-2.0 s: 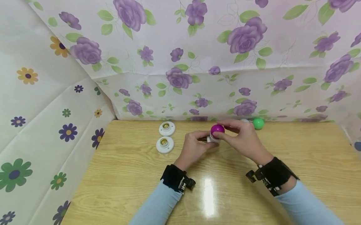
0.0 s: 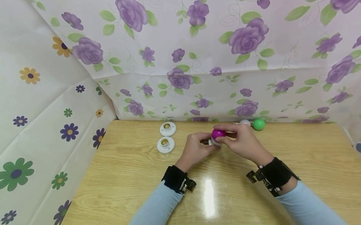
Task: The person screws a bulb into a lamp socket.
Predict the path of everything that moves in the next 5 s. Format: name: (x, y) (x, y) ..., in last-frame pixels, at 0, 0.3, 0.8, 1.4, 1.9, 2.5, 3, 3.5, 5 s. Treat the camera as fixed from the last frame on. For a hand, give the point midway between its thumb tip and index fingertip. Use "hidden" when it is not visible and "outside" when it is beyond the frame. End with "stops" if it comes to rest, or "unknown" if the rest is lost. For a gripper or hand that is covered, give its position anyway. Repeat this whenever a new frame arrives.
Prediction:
magenta light bulb: (218, 134) (219, 133) (219, 136) (219, 134) (219, 136) (219, 135) (220, 132) (216, 131) (236, 128)
white plug-in lamp socket: (213, 142) (213, 141) (213, 143) (214, 142) (214, 144) (213, 142) (215, 141) (213, 138) (231, 133)
left hand: (216, 141) (216, 140) (216, 144) (216, 142) (215, 144) (215, 142) (213, 140) (210, 138) (198, 126)
right hand: (213, 134) (213, 132) (214, 135) (213, 133) (214, 136) (213, 134) (214, 132) (217, 132) (231, 133)

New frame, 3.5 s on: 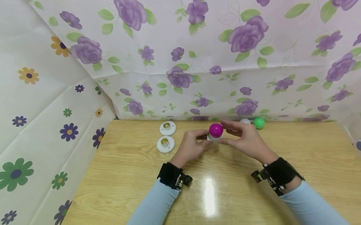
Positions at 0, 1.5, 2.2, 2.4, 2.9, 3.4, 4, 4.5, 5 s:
magenta light bulb: (216, 130) (236, 127) (285, 116) (290, 119) (289, 123) (287, 124) stops
white plug-in lamp socket: (213, 137) (231, 132) (277, 120) (282, 124) (282, 128) (281, 130) (281, 131) (277, 130) (282, 132)
left hand: (210, 137) (198, 125) (196, 127) (196, 128) (197, 132) (199, 133) (197, 132) (179, 124) (169, 136)
right hand: (217, 131) (231, 132) (275, 121) (280, 124) (281, 127) (279, 129) (281, 129) (277, 118) (244, 129)

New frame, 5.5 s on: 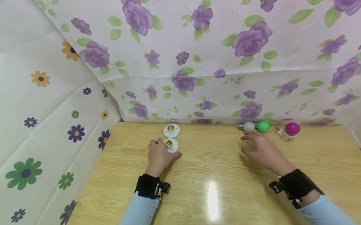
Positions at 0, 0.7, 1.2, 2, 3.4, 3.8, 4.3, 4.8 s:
round white lamp socket: (170, 146) (173, 145) (188, 138) (205, 140) (210, 142) (213, 142) stops
white light bulb: (249, 127) (249, 127) (249, 127) (247, 127) (236, 128) (223, 133) (219, 137) (217, 139)
left hand: (169, 146) (173, 147) (186, 138) (204, 140) (210, 142) (213, 143) stops
right hand: (238, 144) (240, 139) (248, 129) (243, 127) (231, 128) (220, 133) (214, 137) (212, 139)

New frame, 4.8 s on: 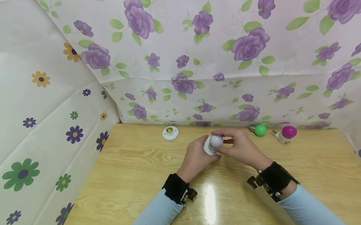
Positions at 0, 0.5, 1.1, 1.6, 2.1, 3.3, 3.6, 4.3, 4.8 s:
right hand: (211, 141) (213, 139) (213, 138) stops

